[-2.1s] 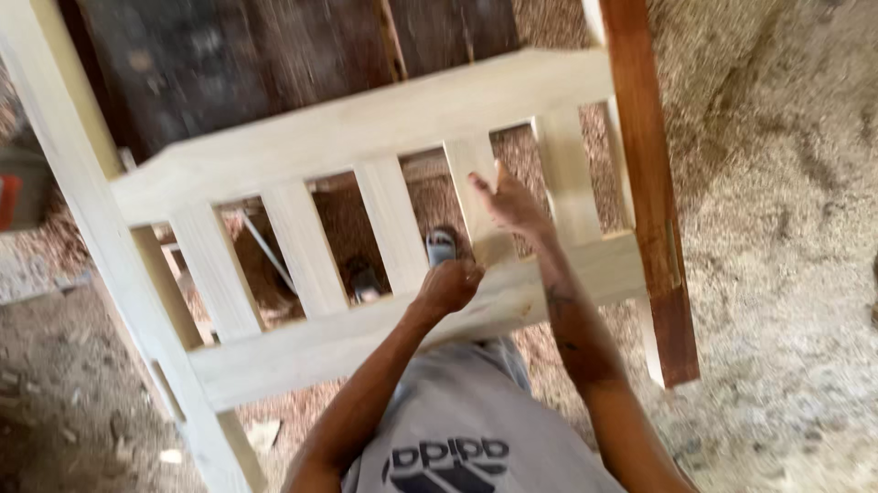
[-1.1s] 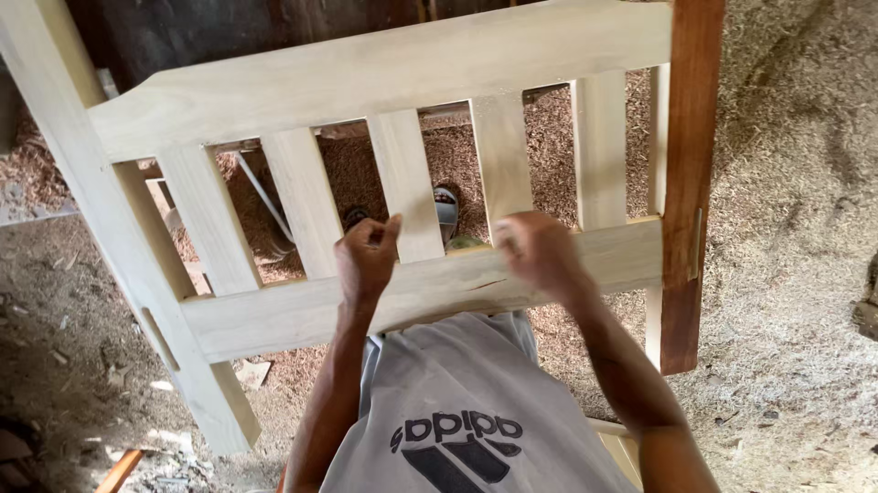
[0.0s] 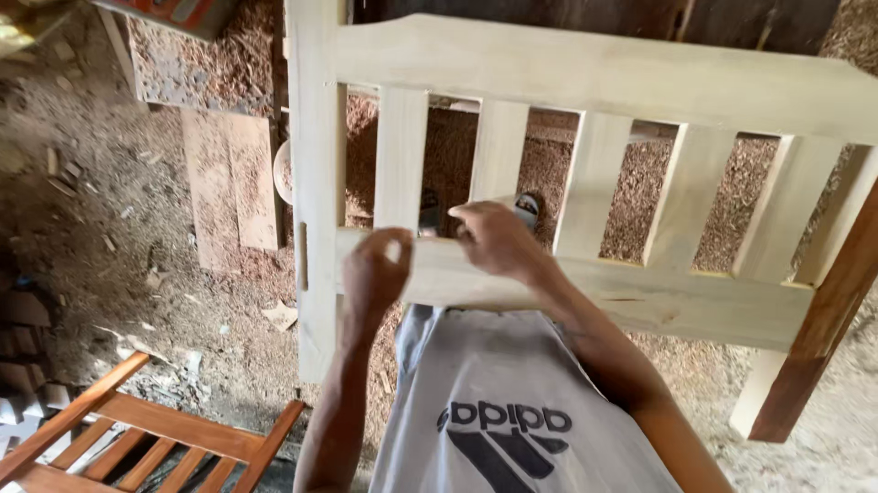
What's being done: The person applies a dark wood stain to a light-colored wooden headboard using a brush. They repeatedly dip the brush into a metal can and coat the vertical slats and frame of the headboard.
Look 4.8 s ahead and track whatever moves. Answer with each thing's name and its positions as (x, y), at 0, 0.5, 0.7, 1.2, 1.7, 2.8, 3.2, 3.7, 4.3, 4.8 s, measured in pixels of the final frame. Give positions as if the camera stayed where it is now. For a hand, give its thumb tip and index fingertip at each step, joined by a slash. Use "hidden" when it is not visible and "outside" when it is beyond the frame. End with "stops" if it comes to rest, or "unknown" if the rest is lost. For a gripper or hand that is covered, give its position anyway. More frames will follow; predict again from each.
metal stain can with cut-open lid: (167, 15) (167, 15) (167, 15) outside (120, 54) (186, 164) (230, 162) (238, 159) (228, 160) (215, 173)
paintbrush with yellow and gray handle: hidden hidden hidden hidden hidden (209, 165) (270, 189) (298, 184) (308, 157) (439, 118)
flat wooden stirring stick: hidden hidden hidden outside (78, 100) (146, 222) (169, 218) (182, 216) (178, 221) (170, 230)
left hand: (406, 238)/(405, 242) (282, 195)/(286, 206) (280, 185)/(272, 191) outside/(110, 2) (74, 70)/(78, 71) (153, 170)/(119, 160) (176, 166)/(156, 155) (188, 168)/(170, 162) (183, 172)/(166, 168) (168, 183)/(163, 186)
right hand: (460, 237)/(452, 218) (424, 261)/(438, 230) (435, 230)/(446, 205) (510, 211)/(516, 226) (444, 214)/(450, 204) (236, 191)/(231, 170) (312, 221)/(278, 189) (346, 213)/(319, 184) (360, 178)/(338, 152) (462, 152)/(477, 131)

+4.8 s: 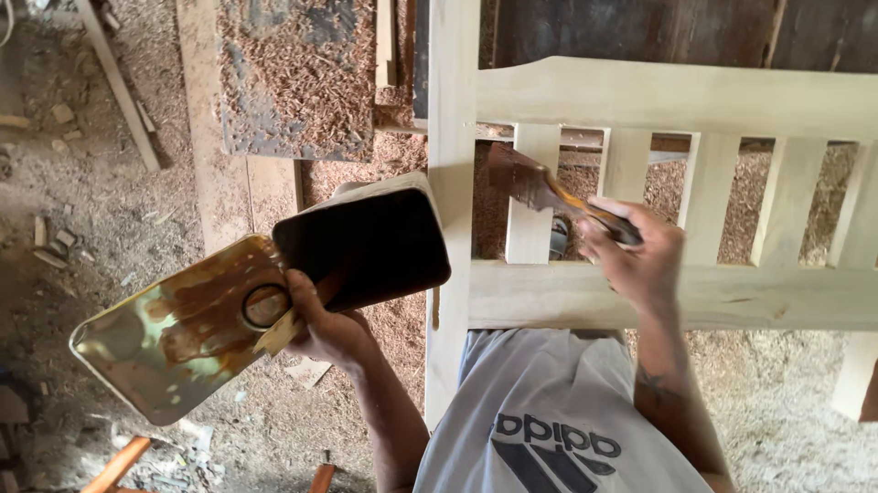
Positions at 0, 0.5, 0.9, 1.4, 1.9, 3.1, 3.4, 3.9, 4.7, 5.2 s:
metal stain can with cut-open lid: (329, 257) (347, 251) (345, 251) (345, 247) (350, 243) (354, 255) (357, 236) (340, 247) (311, 365) (305, 343)
paintbrush with yellow and gray handle: (560, 194) (505, 166) (511, 172) (514, 178) (507, 172) (510, 182) (540, 158) (499, 141) (510, 197) (510, 207)
flat wooden stirring stick: (291, 323) (302, 322) (305, 317) (305, 313) (309, 311) (311, 314) (315, 298) (309, 315) (307, 439) (296, 409)
left hand: (295, 275)/(272, 277) (308, 273)/(280, 271) (313, 272)/(279, 265) (316, 269)/(290, 261) (320, 268)/(293, 257) (325, 268)/(301, 258) (327, 252)/(305, 240) (311, 266)/(291, 260) (287, 405)/(269, 429) (277, 372)/(263, 387)
right hand: (591, 225)/(598, 205) (508, 184)/(521, 163) (512, 186)/(527, 184) (507, 190)/(513, 176) (493, 191)/(494, 183) (513, 193)/(508, 188) (529, 170)/(535, 158) (496, 162)/(508, 152) (519, 193)/(515, 185) (510, 214)/(508, 205)

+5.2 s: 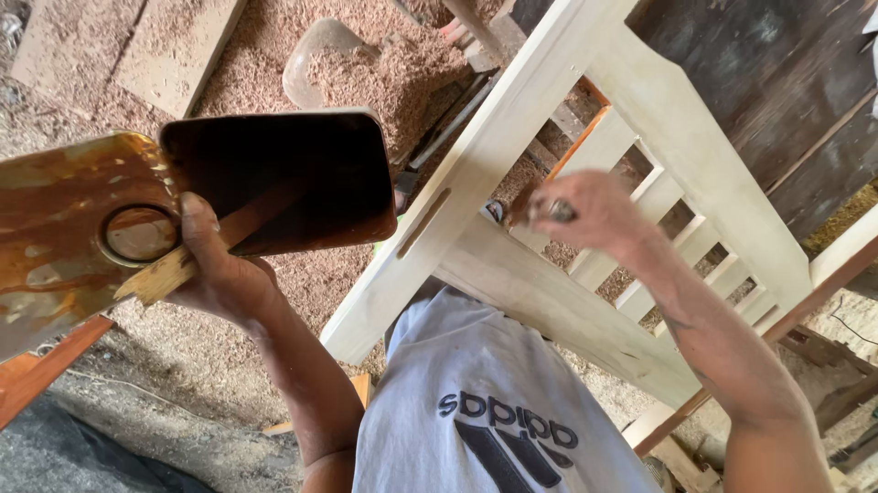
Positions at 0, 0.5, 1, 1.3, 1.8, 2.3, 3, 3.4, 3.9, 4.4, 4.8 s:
metal stain can with cut-open lid: (240, 189) (263, 149) (275, 129) (286, 134) (295, 138) (317, 151) (343, 158) (388, 168) (458, 182) (462, 180) (461, 173)
paintbrush with yellow and gray handle: (540, 208) (516, 219) (524, 217) (523, 205) (520, 205) (515, 212) (616, 146) (785, 217) (470, 201) (465, 180) (527, 245)
flat wooden stirring stick: (185, 260) (202, 213) (200, 195) (212, 196) (221, 202) (240, 215) (252, 217) (288, 240) (386, 263) (393, 244) (388, 230)
left hand: (188, 204)/(143, 205) (208, 158)/(167, 151) (222, 137)/(177, 129) (236, 141)/(192, 134) (246, 146)/(206, 139) (271, 157)/(222, 138) (292, 156)/(255, 133) (335, 163)/(302, 140) (437, 195)/(421, 180) (449, 201)/(436, 168) (438, 195)/(439, 180)
right hand: (537, 215)/(539, 204) (510, 232)/(505, 214) (514, 225)/(511, 215) (515, 215)/(511, 203) (513, 206)/(512, 198) (503, 221)/(511, 202) (613, 146)/(616, 138) (801, 262)/(812, 235) (468, 195)/(474, 195) (462, 181)/(466, 176) (512, 254)/(526, 228)

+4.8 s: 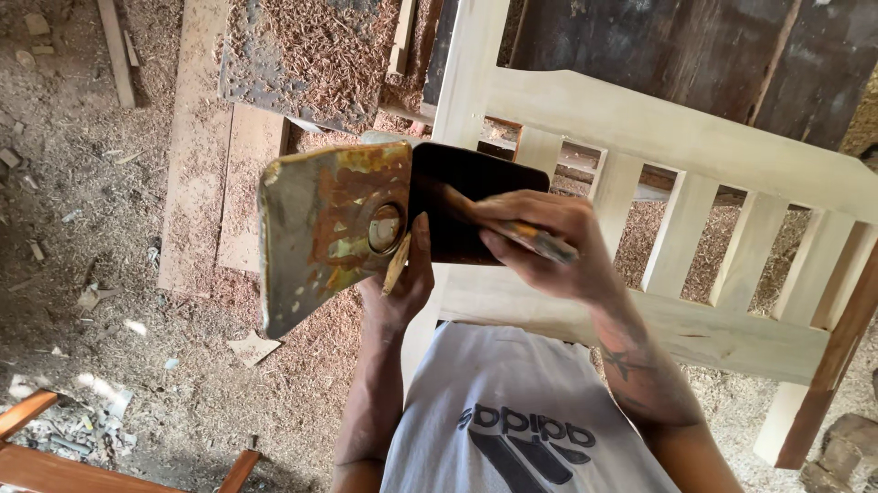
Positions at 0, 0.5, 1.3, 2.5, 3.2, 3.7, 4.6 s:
metal stain can with cut-open lid: (428, 199) (425, 194) (421, 190) (414, 178) (408, 168) (370, 159) (364, 154)
paintbrush with yellow and gray handle: (487, 219) (493, 237) (593, 210) (585, 212) (597, 193) (599, 176) (574, 220)
flat wooden stirring stick: (398, 262) (382, 252) (370, 246) (354, 229) (344, 217) (297, 187) (299, 185)
left hand: (421, 222)/(415, 211) (409, 210)/(395, 194) (398, 201)/(376, 197) (392, 190)/(364, 182) (383, 179)/(343, 177) (342, 159)/(291, 159) (342, 158)/(292, 143)
right hand: (482, 232)/(476, 207) (496, 259)/(490, 243) (586, 209)/(591, 199) (578, 203)/(589, 194) (591, 200)/(594, 192) (594, 193)/(594, 182) (574, 208)/(572, 202)

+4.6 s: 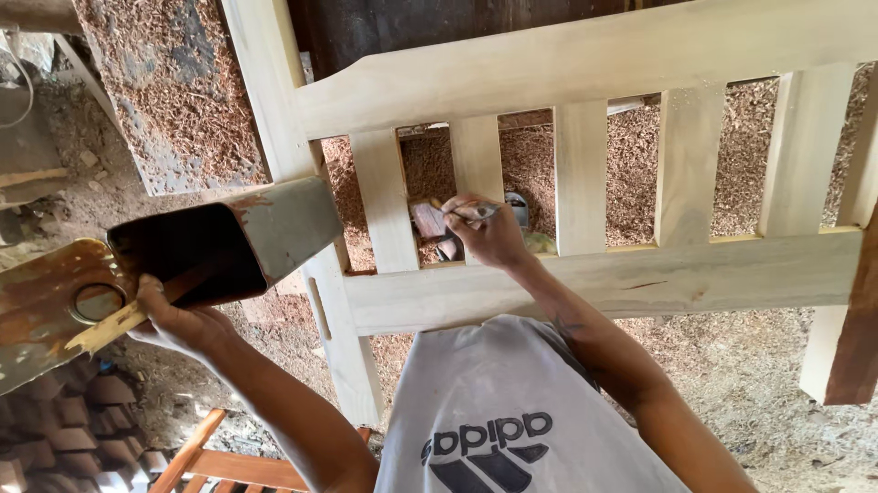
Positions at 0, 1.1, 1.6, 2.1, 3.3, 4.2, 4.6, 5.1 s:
paintbrush with yellow and gray handle: (453, 216) (434, 250) (431, 234) (440, 237) (433, 219) (428, 228) (419, 213) (415, 212)
flat wooden stirring stick: (126, 318) (120, 324) (119, 318) (127, 307) (148, 313) (162, 312) (166, 302) (177, 311)
left hand: (150, 281)/(121, 281) (150, 283)/(125, 278) (148, 282)/(116, 279) (150, 271)/(133, 279) (168, 279)/(145, 288) (176, 275)/(161, 283) (180, 268)/(163, 279) (188, 274)/(178, 267)
right hand: (446, 205)/(444, 198) (416, 238)/(418, 240) (424, 230)/(424, 224) (433, 228)/(433, 227) (432, 226)/(447, 231) (422, 233)/(434, 229) (411, 220)/(416, 220) (407, 210)/(406, 201)

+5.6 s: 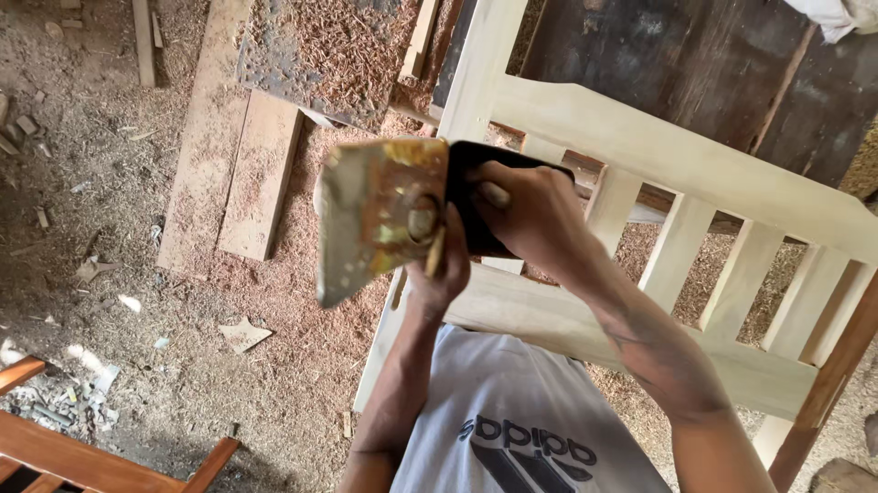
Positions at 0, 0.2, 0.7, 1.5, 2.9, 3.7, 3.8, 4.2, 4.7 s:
metal stain can with cut-open lid: (460, 199) (461, 211) (444, 195) (459, 209) (420, 172) (420, 181) stops
paintbrush with yellow and gray handle: (487, 194) (479, 189) (498, 179) (498, 198) (671, 211) (586, 240) (583, 242) (591, 210) (595, 214)
flat wooden stirring stick: (436, 251) (448, 263) (414, 244) (444, 261) (381, 221) (381, 217) (376, 219) (375, 216) (375, 225)
left hand: (453, 229)/(456, 209) (461, 230)/(457, 215) (435, 215)/(425, 199) (453, 240)/(451, 224) (406, 185)/(394, 168) (397, 183)/(408, 190) (392, 190)/(399, 188) (393, 185)/(410, 204) (393, 189)/(410, 202)
right hand: (479, 197)/(476, 182) (471, 188)/(474, 194) (481, 190)/(483, 187) (481, 209)/(480, 196) (679, 220)/(693, 216) (580, 243)/(600, 235) (580, 237)/(600, 235) (578, 224)/(597, 218) (583, 220)/(606, 218)

